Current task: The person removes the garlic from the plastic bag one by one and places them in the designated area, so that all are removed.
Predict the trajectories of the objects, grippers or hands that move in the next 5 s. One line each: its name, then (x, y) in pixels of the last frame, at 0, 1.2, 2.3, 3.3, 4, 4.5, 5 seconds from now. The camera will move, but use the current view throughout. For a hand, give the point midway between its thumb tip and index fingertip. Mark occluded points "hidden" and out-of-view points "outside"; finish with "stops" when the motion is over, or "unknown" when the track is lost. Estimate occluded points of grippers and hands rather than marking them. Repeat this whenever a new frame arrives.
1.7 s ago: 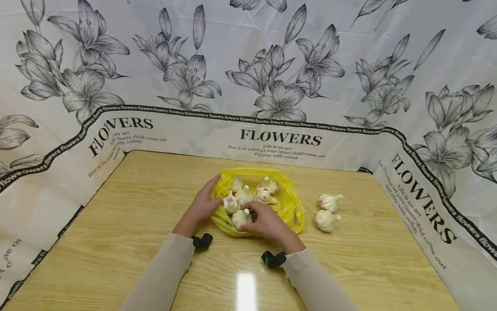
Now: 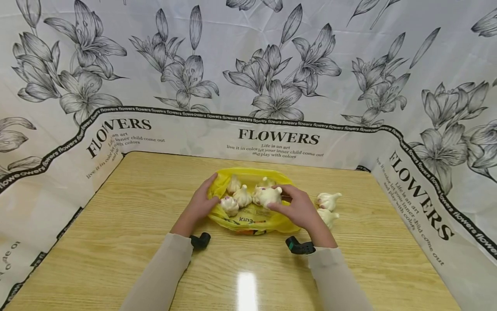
white garlic bulb: (269, 198) (303, 188) (309, 194) (308, 199) (309, 200) stops
right hand: (277, 196) (310, 185) (317, 189) (315, 194) (317, 197) (315, 190) (306, 186)

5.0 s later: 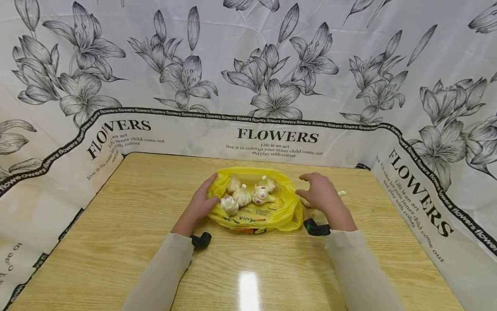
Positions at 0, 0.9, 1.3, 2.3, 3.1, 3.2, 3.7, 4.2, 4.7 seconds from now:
white garlic bulb with purple streaks: (260, 195) (260, 195) (260, 195) (260, 195) (262, 194) (262, 194) (263, 191) (265, 189) (273, 188)
right hand: (305, 184) (281, 186) (275, 187) (267, 190) (267, 193) (267, 193) (268, 191) (272, 189) (279, 187)

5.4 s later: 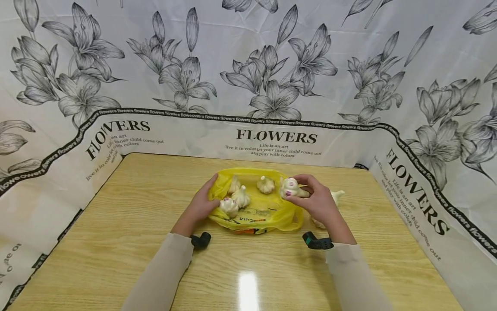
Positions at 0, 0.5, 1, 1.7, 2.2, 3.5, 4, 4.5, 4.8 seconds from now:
white garlic bulb with purple streaks: (290, 188) (305, 188) (323, 189) (344, 193) (350, 198) (345, 209) (344, 213) stops
right hand: (296, 188) (310, 187) (328, 188) (347, 192) (354, 197) (350, 211) (347, 214) stops

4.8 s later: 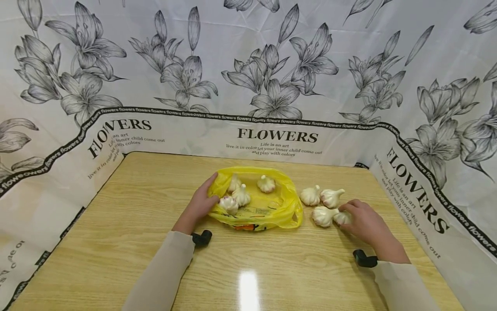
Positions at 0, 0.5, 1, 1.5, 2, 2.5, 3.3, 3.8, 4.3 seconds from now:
right hand: (346, 218) (346, 218) (353, 212) (344, 204) (328, 196) (316, 192) (295, 190) (286, 190) (278, 189)

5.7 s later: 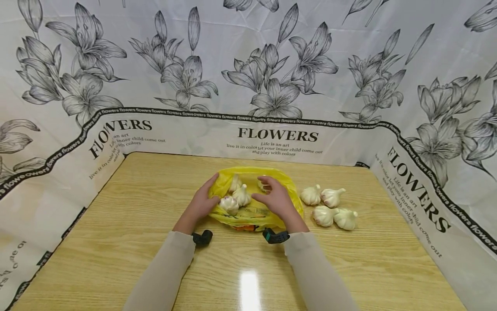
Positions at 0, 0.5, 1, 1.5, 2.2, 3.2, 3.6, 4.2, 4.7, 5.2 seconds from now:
white garlic bulb: (241, 196) (241, 196) (241, 196) (242, 195) (243, 196) (252, 192) (260, 191) (275, 190) (287, 187) (301, 184)
right hand: (262, 185) (258, 188) (253, 191) (249, 192) (247, 194) (258, 191) (265, 189) (282, 188) (294, 185) (308, 180)

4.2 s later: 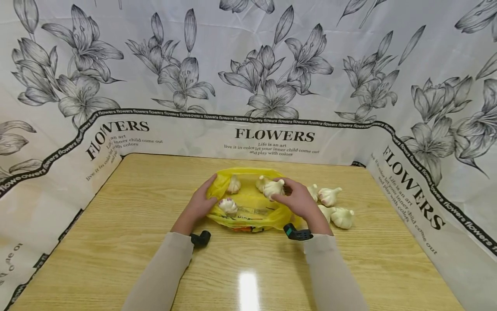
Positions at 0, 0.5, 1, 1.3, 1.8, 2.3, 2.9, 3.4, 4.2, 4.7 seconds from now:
white garlic bulb: (273, 189) (285, 187) (298, 183) (308, 180) (328, 180) (346, 181) (356, 189) (356, 196) (350, 202) (349, 203)
right hand: (279, 187) (291, 184) (304, 179) (315, 176) (335, 174) (354, 177) (364, 184) (362, 191) (357, 198) (354, 201)

